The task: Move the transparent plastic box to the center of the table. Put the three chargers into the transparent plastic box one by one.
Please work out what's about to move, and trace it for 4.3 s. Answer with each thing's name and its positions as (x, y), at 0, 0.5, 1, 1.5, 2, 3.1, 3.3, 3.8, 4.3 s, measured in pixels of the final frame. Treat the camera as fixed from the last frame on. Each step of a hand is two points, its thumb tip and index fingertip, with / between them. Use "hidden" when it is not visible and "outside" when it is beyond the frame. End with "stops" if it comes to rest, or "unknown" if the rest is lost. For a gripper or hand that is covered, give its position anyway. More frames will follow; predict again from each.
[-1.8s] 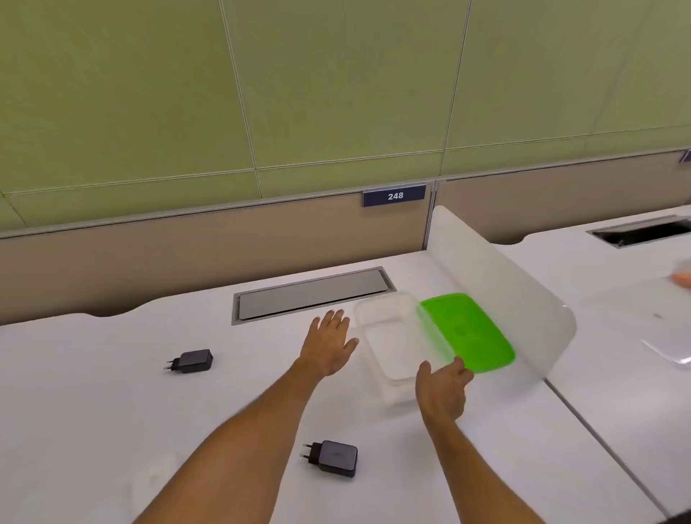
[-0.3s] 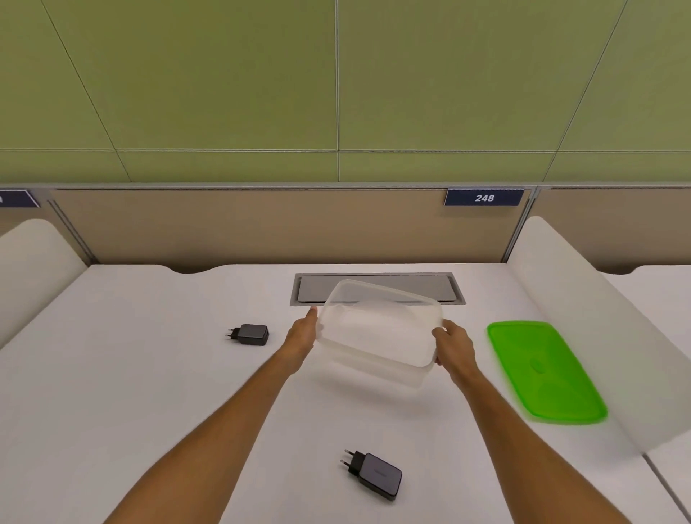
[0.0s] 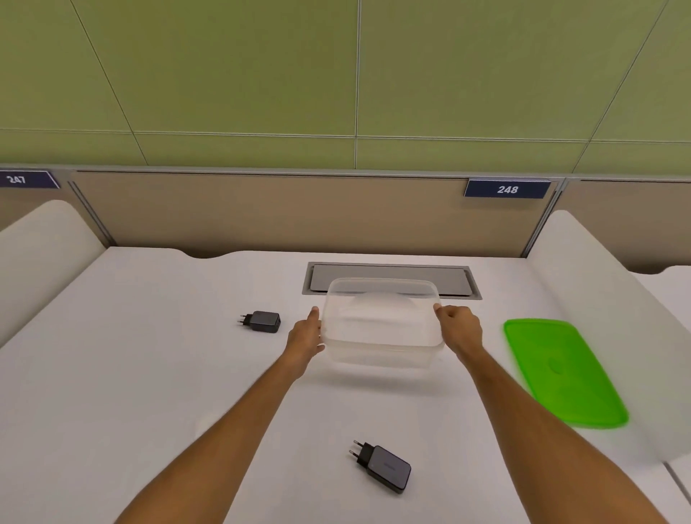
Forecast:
dark grey charger: (384, 466) (384, 466) (384, 466) (384, 466) (384, 466) (369, 423) (365, 355) (400, 341) (396, 345)
left hand: (314, 310)/(328, 326) (319, 315)/(329, 329) (326, 326)/(335, 340) (323, 341)/(325, 345) (318, 402)/(309, 379) (320, 415)/(309, 384) stops
right hand: (440, 305)/(443, 328) (437, 312)/(437, 333) (438, 316)/(438, 335) (435, 313)/(442, 312) (374, 360)/(373, 364) (369, 425)/(373, 407) (365, 363)/(372, 349) (395, 342)/(402, 327) (404, 354)/(406, 340)

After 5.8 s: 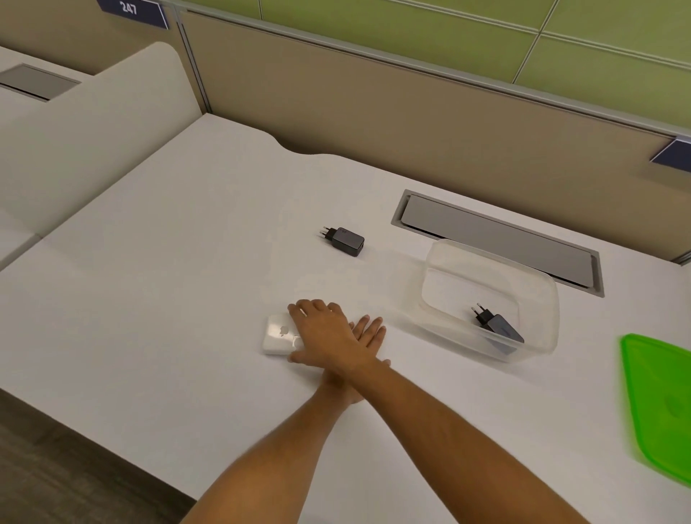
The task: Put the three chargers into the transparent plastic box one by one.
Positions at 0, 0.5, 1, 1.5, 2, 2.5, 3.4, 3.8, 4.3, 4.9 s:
white square charger: (281, 335) (282, 334) (330, 282) (435, 251) (449, 290) (442, 301) stops
right hand: (289, 356)/(293, 307) (290, 352)/(292, 311) (331, 307)/(340, 258) (431, 274)/(455, 237) (446, 308)/(465, 282) (441, 321)/(448, 287) (384, 243)/(388, 230) (364, 250)/(366, 233) (352, 244)/(359, 234) (348, 246)/(359, 239)

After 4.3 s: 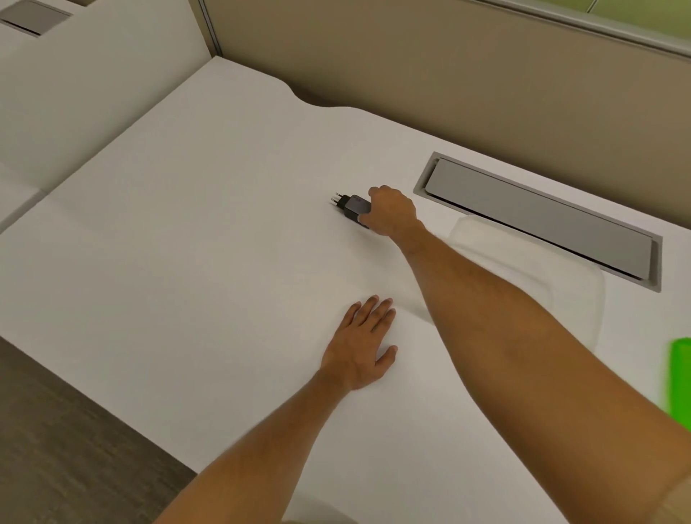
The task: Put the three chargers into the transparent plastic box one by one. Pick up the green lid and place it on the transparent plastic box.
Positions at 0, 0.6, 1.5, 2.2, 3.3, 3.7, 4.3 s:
green plastic lid: (681, 380) (681, 380) (681, 380) (681, 380) (681, 380) (681, 380) outside
dark grey charger: (356, 208) (358, 209) (508, 216) (494, 265) stops
left hand: (394, 343)/(390, 306) (394, 343)/(390, 306) (393, 344)/(390, 308) (393, 344)/(390, 308) (393, 347)/(391, 309) (395, 349)/(390, 310) (407, 335)/(402, 300)
right hand: (365, 214)/(375, 203) (361, 216)/(374, 208) (511, 237)/(521, 215) (502, 280)/(505, 259) (656, 363)/(648, 352) (678, 466)/outside outside/(688, 481)

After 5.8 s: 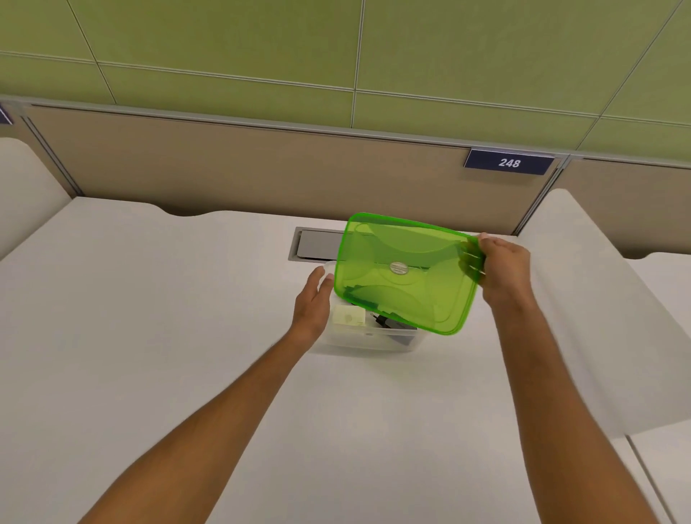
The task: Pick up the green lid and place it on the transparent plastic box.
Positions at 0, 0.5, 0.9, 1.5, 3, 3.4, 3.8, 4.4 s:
green plastic lid: (405, 271) (385, 282) (382, 287) (373, 293) (370, 302) (370, 302) (374, 303) (377, 306)
left hand: (329, 278)/(324, 269) (326, 281)/(322, 274) (324, 294)/(324, 291) (318, 305)/(313, 288) (328, 256)/(327, 265) (329, 256)/(329, 274) (341, 256)/(331, 261) (341, 257)/(332, 262)
right hand: (478, 238)/(470, 241) (450, 243)/(452, 253) (424, 256)/(437, 252) (407, 270)/(420, 262) (411, 271)/(428, 275) (411, 271)/(428, 276) (417, 261)/(425, 271) (411, 251)/(420, 265)

